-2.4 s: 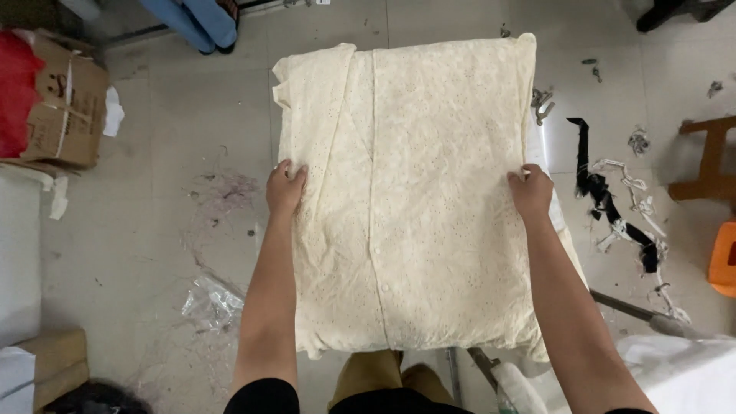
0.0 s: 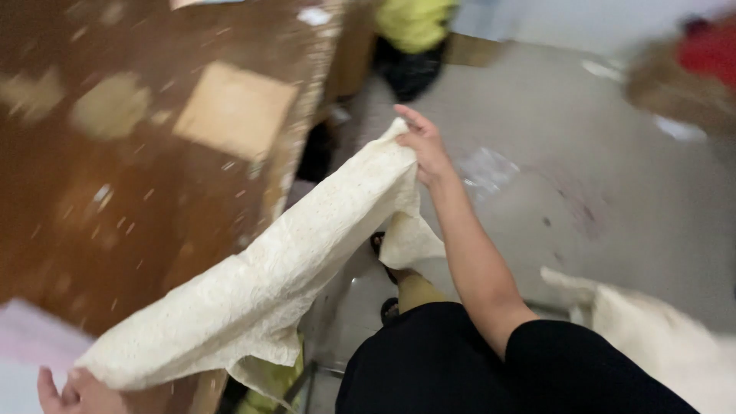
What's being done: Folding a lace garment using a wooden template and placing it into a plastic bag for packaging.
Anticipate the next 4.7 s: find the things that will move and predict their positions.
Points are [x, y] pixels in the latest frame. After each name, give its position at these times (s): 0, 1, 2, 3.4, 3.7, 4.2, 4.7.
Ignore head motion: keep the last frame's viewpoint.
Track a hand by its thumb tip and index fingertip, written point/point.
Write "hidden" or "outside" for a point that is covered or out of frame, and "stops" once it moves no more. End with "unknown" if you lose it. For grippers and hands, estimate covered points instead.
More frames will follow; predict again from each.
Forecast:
cream lace garment: [276, 270] [166, 169] [113, 112] [218, 161] [215, 160] [231, 167] [233, 161]
left hand: [75, 374]/[41, 373] outside [43, 234]/[23, 239] [182, 283]/[167, 293] [230, 204]/[211, 207] [197, 212]/[195, 214] [209, 187]/[196, 192]
right hand: [395, 143]/[396, 108] outside [196, 23]/[194, 10] [305, 94]/[314, 86] [232, 158]/[232, 146] [215, 143]/[220, 137] [216, 142]/[222, 138]

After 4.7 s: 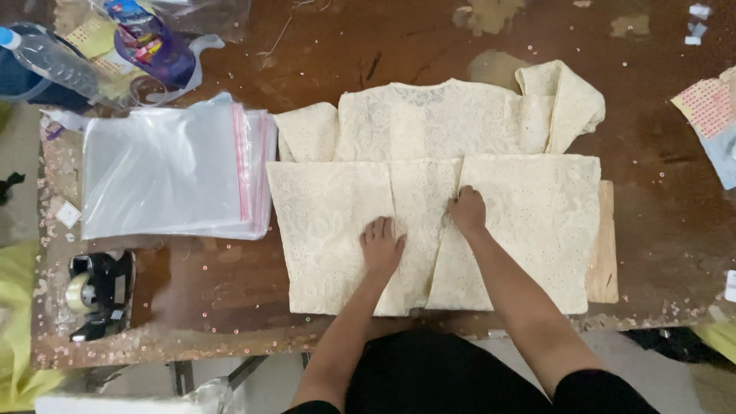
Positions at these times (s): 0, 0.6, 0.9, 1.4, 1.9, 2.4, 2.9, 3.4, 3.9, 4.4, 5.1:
wooden template board: [573, 241] [573, 241] [573, 241] [573, 241] [569, 239] [729, 215] [445, 228] [428, 124] stops
left hand: [404, 237]/[390, 220] [409, 238]/[396, 217] [404, 235]/[389, 211] [404, 236]/[390, 213] [421, 258]/[415, 231] [452, 315]/[457, 292] [407, 262]/[406, 250] [391, 148]/[378, 138] [387, 175]/[378, 152] [453, 299]/[458, 278] [462, 302]/[462, 279]
right hand: [452, 201]/[459, 200] [413, 184]/[417, 182] [366, 119]/[370, 123] [403, 137]/[400, 139] [593, 258]/[620, 265] [700, 248]/outside [490, 246]/[498, 244] [459, 142]/[481, 135] [519, 209]/[530, 193] [558, 232]/[558, 227] [551, 233]/[556, 226]

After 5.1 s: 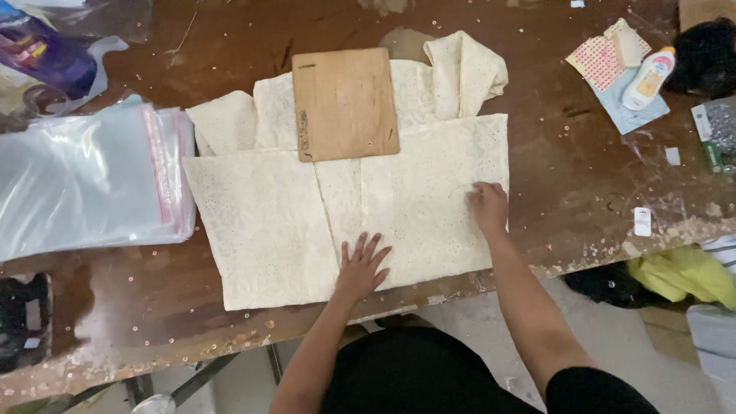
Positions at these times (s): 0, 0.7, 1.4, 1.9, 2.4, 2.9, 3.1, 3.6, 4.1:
cream lace garment: [351, 184] [351, 184] [361, 183] [361, 186] [374, 177] [386, 177] [387, 178] [387, 175] [374, 169]
left hand: [389, 270]/[389, 248] [386, 267]/[387, 247] [232, 284]/[213, 277] [225, 282]/[220, 270] [261, 279]/[257, 262] [342, 271]/[347, 256] [344, 275]/[348, 259] [343, 268]/[349, 256] [327, 270]/[333, 258]
right hand: [471, 194]/[476, 187] [607, 246]/[627, 241] [311, 177]/[318, 149] [177, 206]/[205, 188] [246, 169]/[254, 159] [371, 176]/[380, 167] [375, 173]/[386, 156] [373, 166]/[383, 150] [211, 151]/[209, 132]

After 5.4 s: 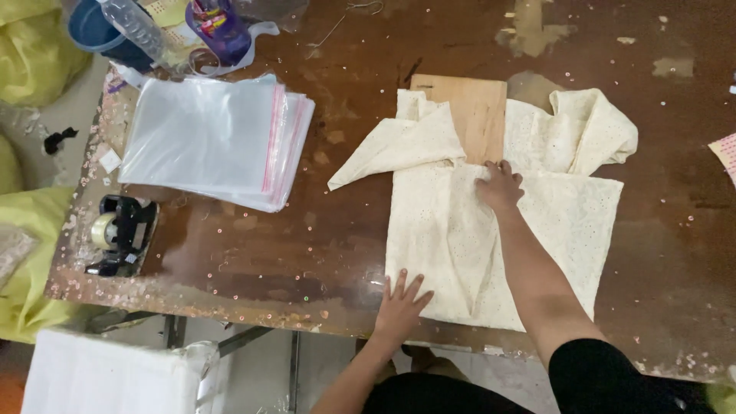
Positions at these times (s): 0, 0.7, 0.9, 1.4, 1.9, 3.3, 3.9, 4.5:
cream lace garment: [495, 213] [498, 209] [504, 216] [505, 217] [496, 210] [513, 210] [498, 202] [512, 197]
left hand: [409, 313]/[431, 292] [403, 314]/[402, 283] [401, 312]/[399, 286] [406, 319]/[406, 306] [439, 314]/[439, 290] [451, 299]/[452, 284] [479, 195]/[482, 181] [458, 148]/[453, 129]
right hand: [480, 179]/[486, 164] [469, 239]/[483, 235] [448, 303]/[460, 294] [464, 293]/[472, 287] [347, 191]/[342, 179] [630, 229]/[639, 229] [592, 209]/[592, 218] [651, 210]/[653, 214]

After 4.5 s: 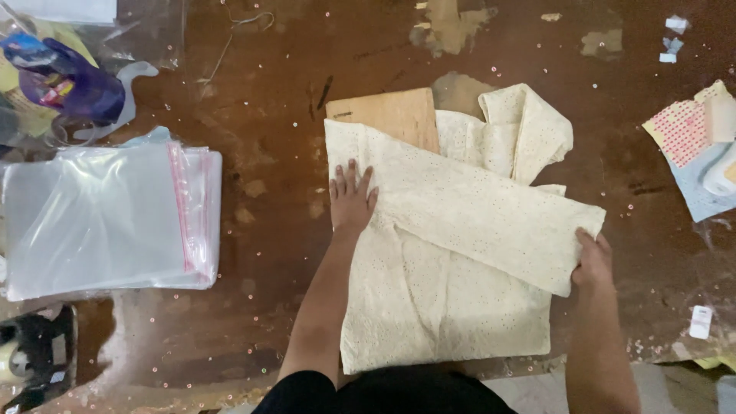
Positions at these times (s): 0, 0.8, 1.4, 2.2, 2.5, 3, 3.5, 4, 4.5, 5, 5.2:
cream lace garment: [443, 236] [437, 251] [441, 240] [399, 255] [383, 247] [380, 258] [384, 249] [378, 252] [375, 256] [377, 278] [377, 278]
left hand: [378, 190]/[370, 167] [368, 265]/[362, 238] [500, 359]/[502, 335] [398, 380]/[395, 375] [365, 363]/[360, 366] [375, 361]/[367, 343] [385, 350]/[378, 350] [373, 355]/[365, 361] [368, 370]/[362, 342] [363, 397]/[364, 381] [362, 394]/[363, 380]
right hand: [579, 232]/[583, 230] [380, 354]/[371, 334] [536, 260]/[548, 248] [359, 234]/[364, 231] [329, 240]/[335, 230] [419, 252]/[423, 244] [472, 159]/[488, 153] [302, 284]/[291, 263] [423, 371]/[407, 350] [426, 381]/[403, 366] [417, 392]/[405, 370]

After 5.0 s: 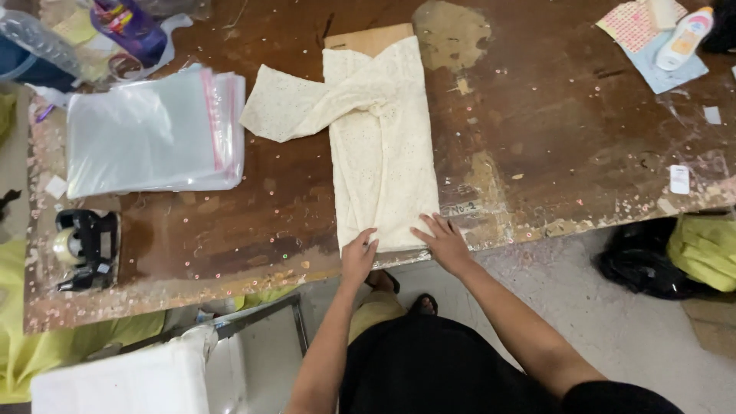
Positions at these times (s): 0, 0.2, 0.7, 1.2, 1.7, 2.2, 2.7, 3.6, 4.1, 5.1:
cream lace garment: [382, 149] [382, 146] [375, 153] [369, 148] [374, 153] [370, 141] [357, 130] [363, 138] [364, 144] [342, 81]
left hand: [376, 241]/[375, 230] [374, 239]/[375, 230] [291, 188]/[294, 176] [260, 124]/[263, 120] [239, 174]/[223, 176] [219, 153]/[207, 155] [400, 65]/[389, 43] [419, 104]/[423, 85] [313, 198]/[325, 176] [302, 89]/[306, 103]
right hand: [434, 247]/[411, 230] [425, 248]/[412, 231] [375, 189]/[382, 170] [374, 192]/[381, 172] [375, 188]/[381, 170] [356, 151]/[368, 127] [347, 148]/[358, 139] [352, 149]/[361, 135] [442, 175]/[431, 151] [378, 64]/[384, 78]

